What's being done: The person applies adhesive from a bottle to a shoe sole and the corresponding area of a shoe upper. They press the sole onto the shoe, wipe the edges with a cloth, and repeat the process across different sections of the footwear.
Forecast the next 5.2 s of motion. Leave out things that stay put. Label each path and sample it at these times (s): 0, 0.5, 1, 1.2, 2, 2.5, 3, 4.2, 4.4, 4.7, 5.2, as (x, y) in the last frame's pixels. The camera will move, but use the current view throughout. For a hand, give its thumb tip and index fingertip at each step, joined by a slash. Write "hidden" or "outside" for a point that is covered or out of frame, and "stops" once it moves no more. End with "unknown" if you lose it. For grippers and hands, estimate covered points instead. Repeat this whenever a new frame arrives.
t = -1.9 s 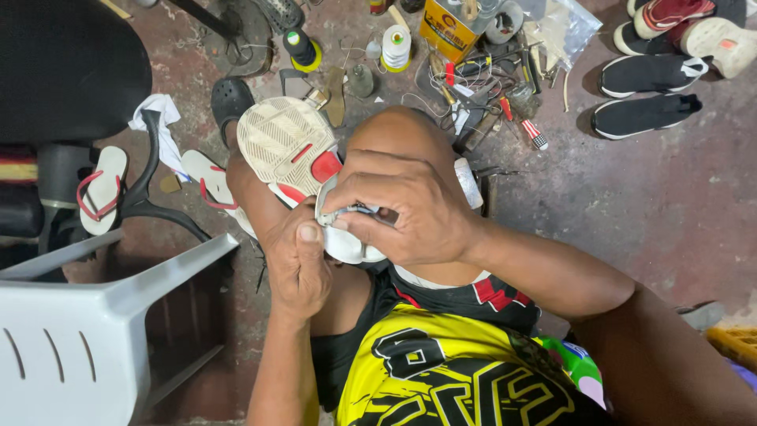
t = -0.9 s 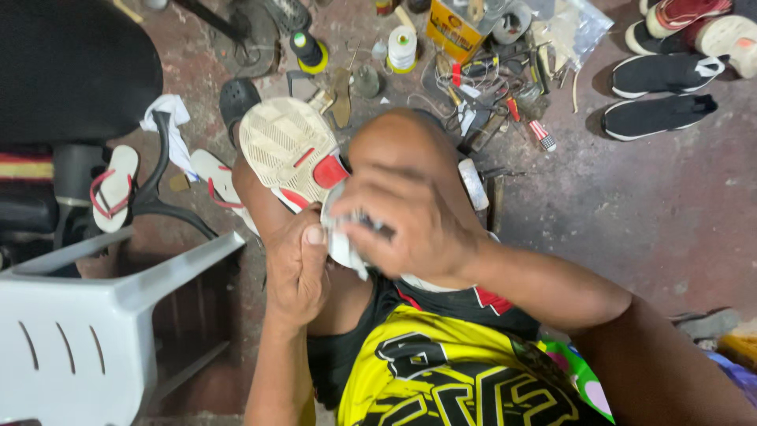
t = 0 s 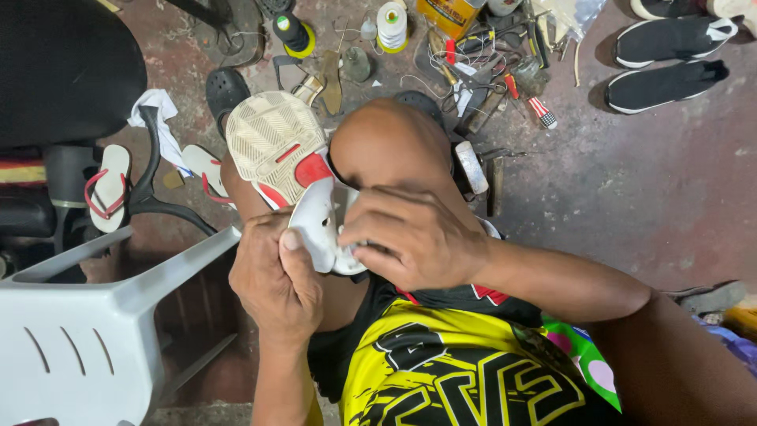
white and red sneaker with peeling sole: (304, 180) (310, 174) (311, 174) (313, 177) (311, 173) (313, 171) (312, 181) (317, 191) (319, 183) stops
small grey wiping cloth: (348, 240) (352, 248) (339, 252) (350, 253) (385, 243) hidden hidden (359, 216) (324, 203) (346, 206) (399, 204)
left hand: (293, 227)/(299, 222) (348, 251)/(319, 240) (316, 227)/(314, 226) (326, 212)/(316, 212) (355, 226)/(347, 203) (350, 198)/(330, 197) (346, 191)/(331, 193) (340, 164)/(327, 167) (336, 151)/(322, 164) (331, 147)/(316, 158) (332, 198)/(319, 178)
right hand: (353, 252)/(348, 237) (359, 243)/(356, 231) (363, 255)/(344, 246) (368, 246)/(346, 238) (389, 230)/(386, 217) (371, 245)/(339, 220) (358, 245)/(325, 216) (383, 223)/(354, 203) (358, 219)/(325, 198) (375, 218)/(343, 197) (409, 202)/(400, 189)

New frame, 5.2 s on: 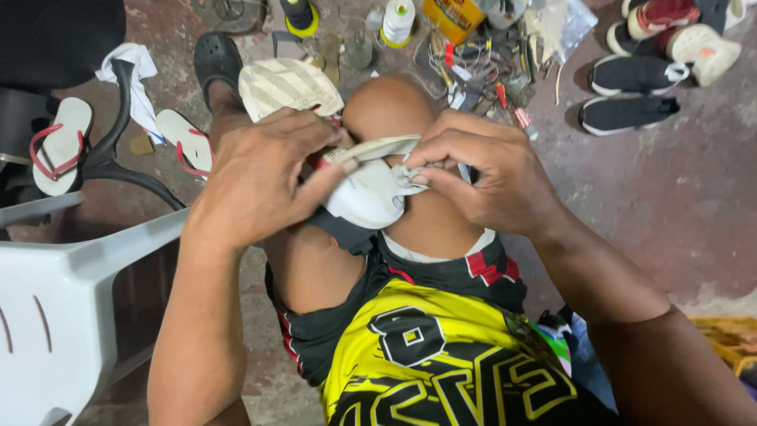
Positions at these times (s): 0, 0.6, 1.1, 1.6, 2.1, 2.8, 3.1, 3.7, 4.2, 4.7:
white and red sneaker with peeling sole: (334, 148) (339, 160) (330, 162) (324, 141) (333, 153) (331, 160) (324, 155) (323, 164) (319, 160) (327, 164)
small grey wiping cloth: (409, 178) (361, 200) (406, 183) (455, 165) (372, 201) hidden hidden (325, 197) (326, 232) (344, 175)
left hand: (347, 163)/(333, 144) (366, 148)/(354, 143) (357, 137)/(342, 139) (367, 180)/(350, 150) (352, 150)/(340, 147) (338, 125)/(327, 141) (350, 137)/(335, 151) (341, 110)/(327, 144) (343, 108)/(328, 142) (322, 111)/(333, 142)
right hand: (419, 176)/(413, 162) (378, 211)/(361, 190) (380, 209)/(361, 186) (463, 163)/(463, 153) (398, 213)/(379, 187) (363, 198)/(341, 178) (363, 207)/(355, 196) (338, 206)/(332, 192) (344, 238)/(343, 225) (354, 180)/(345, 161)

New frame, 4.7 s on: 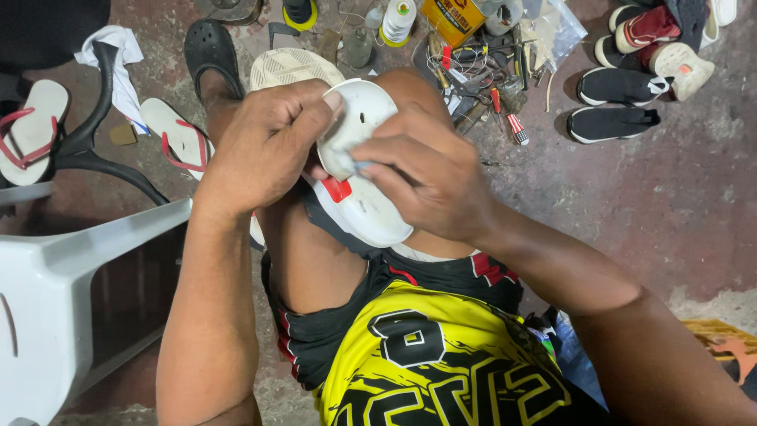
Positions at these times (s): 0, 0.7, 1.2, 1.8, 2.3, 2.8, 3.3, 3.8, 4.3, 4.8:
white and red sneaker with peeling sole: (336, 154) (327, 149) (337, 150) (330, 153) (327, 155) (332, 138) (326, 149) (327, 166) (337, 167) (346, 164)
small grey wiping cloth: (355, 166) (339, 181) (314, 143) (362, 159) (351, 166) hidden hidden hidden hidden hidden
left hand: (335, 99)/(341, 132) (316, 76)/(319, 124) (312, 80)/(331, 125) (307, 90)/(330, 133) (295, 81)/(319, 122) (294, 133)/(292, 104) (347, 209)/(329, 162) (347, 236)/(335, 228) (309, 184)/(260, 136) (360, 267)/(340, 190)
right hand: (363, 172)/(357, 151) (353, 189)/(341, 170) (327, 152)/(315, 128) (368, 167)/(361, 148) (357, 172)/(349, 157) (383, 163)/(372, 142) (375, 211)/(374, 188) (387, 244)/(375, 223) (383, 250)/(375, 207) (380, 261)/(381, 209)

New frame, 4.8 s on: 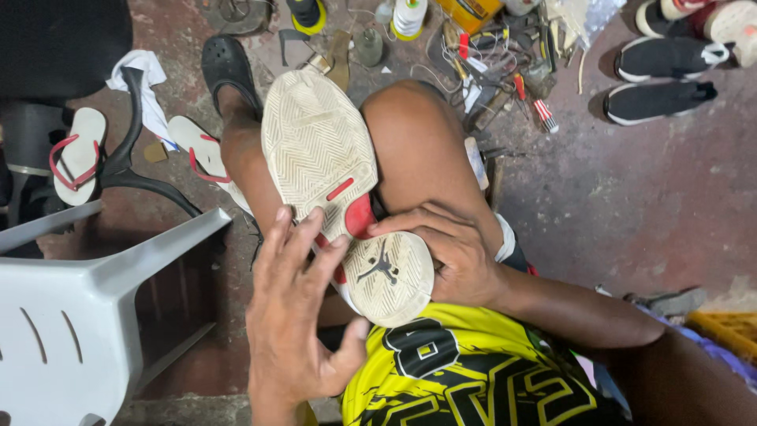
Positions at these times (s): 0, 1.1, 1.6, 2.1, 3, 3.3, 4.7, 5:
white and red sneaker with peeling sole: (343, 198) (330, 194) (338, 180) (336, 187) (330, 181) (329, 185) (340, 186) (341, 186)
small grey wiping cloth: hidden (358, 219) (343, 281) (353, 285) (323, 236) (326, 238) (301, 187) (306, 179)
left hand: (359, 303)/(333, 232) (329, 256)/(330, 242) (299, 250)/(279, 233) (339, 246)/(286, 241) (277, 263)/(285, 273) (276, 270)/(284, 276) (323, 220)/(285, 217) (322, 206)/(286, 201)
right hand: (384, 289)/(382, 239) (362, 225)/(353, 209) (361, 287)/(349, 278) (371, 293)/(365, 288) (327, 236)/(333, 223) (336, 244)/(330, 220) (315, 188)/(311, 188) (323, 178)/(307, 176)

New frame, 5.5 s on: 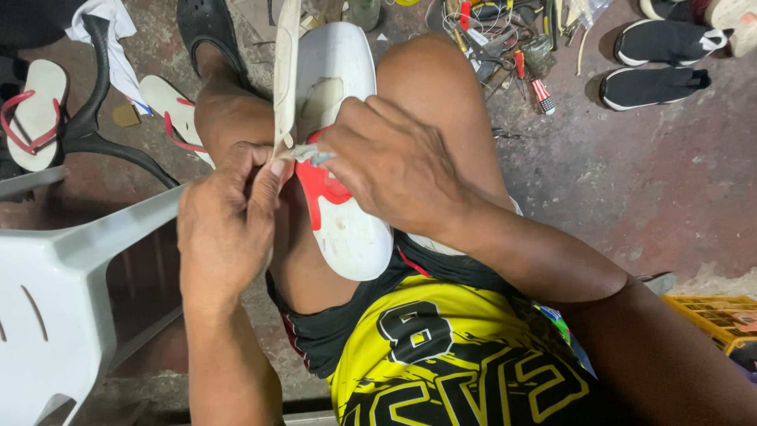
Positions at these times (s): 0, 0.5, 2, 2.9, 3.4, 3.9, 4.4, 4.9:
small grey wiping cloth: (307, 155) (309, 231) (303, 178) (347, 184) (336, 150) (297, 119) (313, 165) (320, 126)
left hand: (279, 158)/(277, 162) (278, 151)/(270, 143) (270, 150)/(272, 145) (336, 153)/(301, 132) (275, 137)/(260, 155) (271, 130)/(260, 142) stops
right hand: (332, 167)/(323, 144) (324, 232)/(322, 223) (325, 186)/(309, 175) (359, 202)/(347, 179) (353, 168)/(346, 146) (303, 123)/(296, 93) (319, 171)/(313, 155) (319, 135)/(310, 122)

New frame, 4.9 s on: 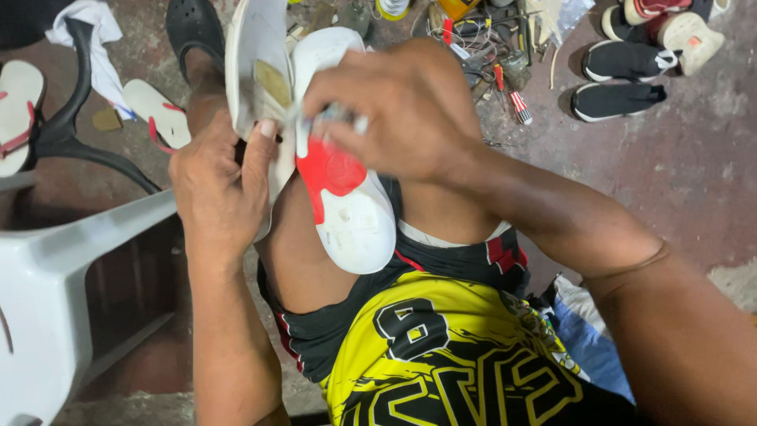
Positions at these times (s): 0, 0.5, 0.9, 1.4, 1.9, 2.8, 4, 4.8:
white and red sneaker with peeling sole: (339, 151) (345, 152) (343, 156) (350, 152) (342, 154) (339, 150) (344, 146) (343, 135)
small grey wiping cloth: (325, 121) (310, 183) (295, 109) (316, 135) (301, 177) (323, 141) (296, 145) (285, 203)
left hand: (273, 122)/(262, 132) (273, 120)/(255, 131) (260, 123)/(252, 142) (271, 125)/(267, 142) (260, 130)/(260, 155) (258, 124)/(262, 154) (294, 229)/(276, 190) (286, 234)/(287, 186)
right hand: (324, 129)/(316, 116) (315, 181)/(309, 173) (301, 103)/(301, 95) (325, 146)/(314, 120) (317, 177)/(305, 169) (332, 145)/(322, 129) (299, 156)/(303, 135) (299, 204)/(297, 193)

